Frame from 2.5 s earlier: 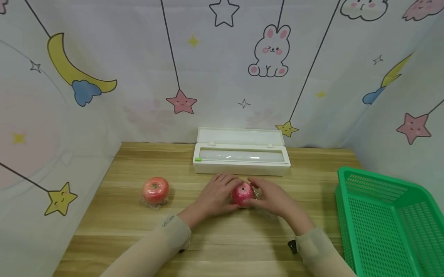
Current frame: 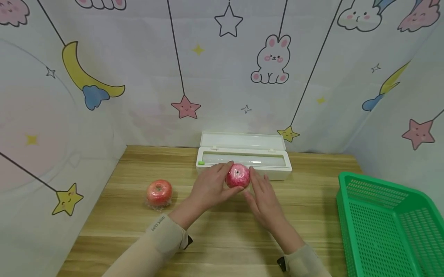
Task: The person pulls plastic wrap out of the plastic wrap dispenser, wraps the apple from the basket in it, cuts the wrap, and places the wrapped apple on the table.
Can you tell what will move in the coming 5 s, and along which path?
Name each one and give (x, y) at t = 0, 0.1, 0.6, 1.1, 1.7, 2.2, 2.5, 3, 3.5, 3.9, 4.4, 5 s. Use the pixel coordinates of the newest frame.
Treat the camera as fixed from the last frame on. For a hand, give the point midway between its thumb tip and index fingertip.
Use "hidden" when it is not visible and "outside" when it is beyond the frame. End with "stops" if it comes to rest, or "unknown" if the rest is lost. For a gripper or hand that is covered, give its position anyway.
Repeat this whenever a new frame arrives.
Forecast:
pink-red apple in plastic wrap: (239, 176) (239, 175) (242, 172) (242, 173) (240, 172) (246, 170) (248, 172) (249, 174) (245, 172) (244, 174) (244, 179) (245, 180)
left hand: (234, 175) (235, 174) (237, 172) (238, 171) (237, 171) (242, 170) (243, 171) (243, 172) (240, 169) (240, 172) (240, 178) (238, 178)
right hand: (243, 178) (243, 177) (246, 172) (251, 171) (260, 165) (256, 164) (259, 164) (256, 165) (250, 168) (246, 168) (248, 173) (245, 174)

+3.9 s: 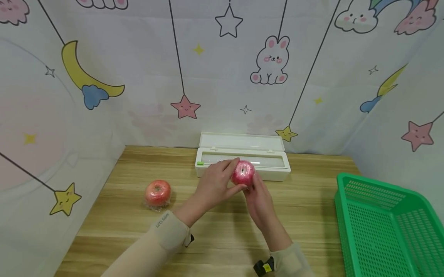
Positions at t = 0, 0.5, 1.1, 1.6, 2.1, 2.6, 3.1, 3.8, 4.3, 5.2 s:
pink-red apple in plastic wrap: (243, 174) (243, 179) (244, 180) (245, 174) (246, 172) (246, 172) (244, 173) (239, 179) (237, 181) (230, 180)
left hand: (239, 172) (239, 178) (237, 179) (233, 174) (233, 170) (235, 169) (233, 169) (230, 173) (229, 175) (221, 174)
right hand: (246, 168) (247, 173) (244, 175) (247, 169) (247, 168) (248, 169) (247, 169) (242, 175) (241, 177) (233, 181)

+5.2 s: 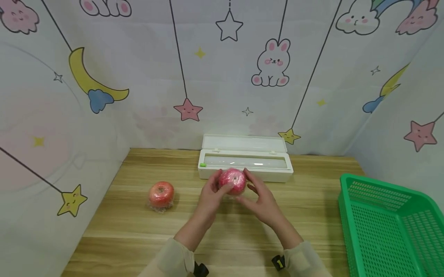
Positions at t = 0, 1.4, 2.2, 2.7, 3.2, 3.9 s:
pink-red apple in plastic wrap: (232, 182) (229, 189) (219, 189) (204, 191) (198, 195) (194, 195)
left hand: (224, 175) (219, 180) (209, 178) (190, 183) (189, 194) (185, 196)
right hand: (236, 182) (228, 188) (218, 189) (203, 190) (196, 194) (193, 194)

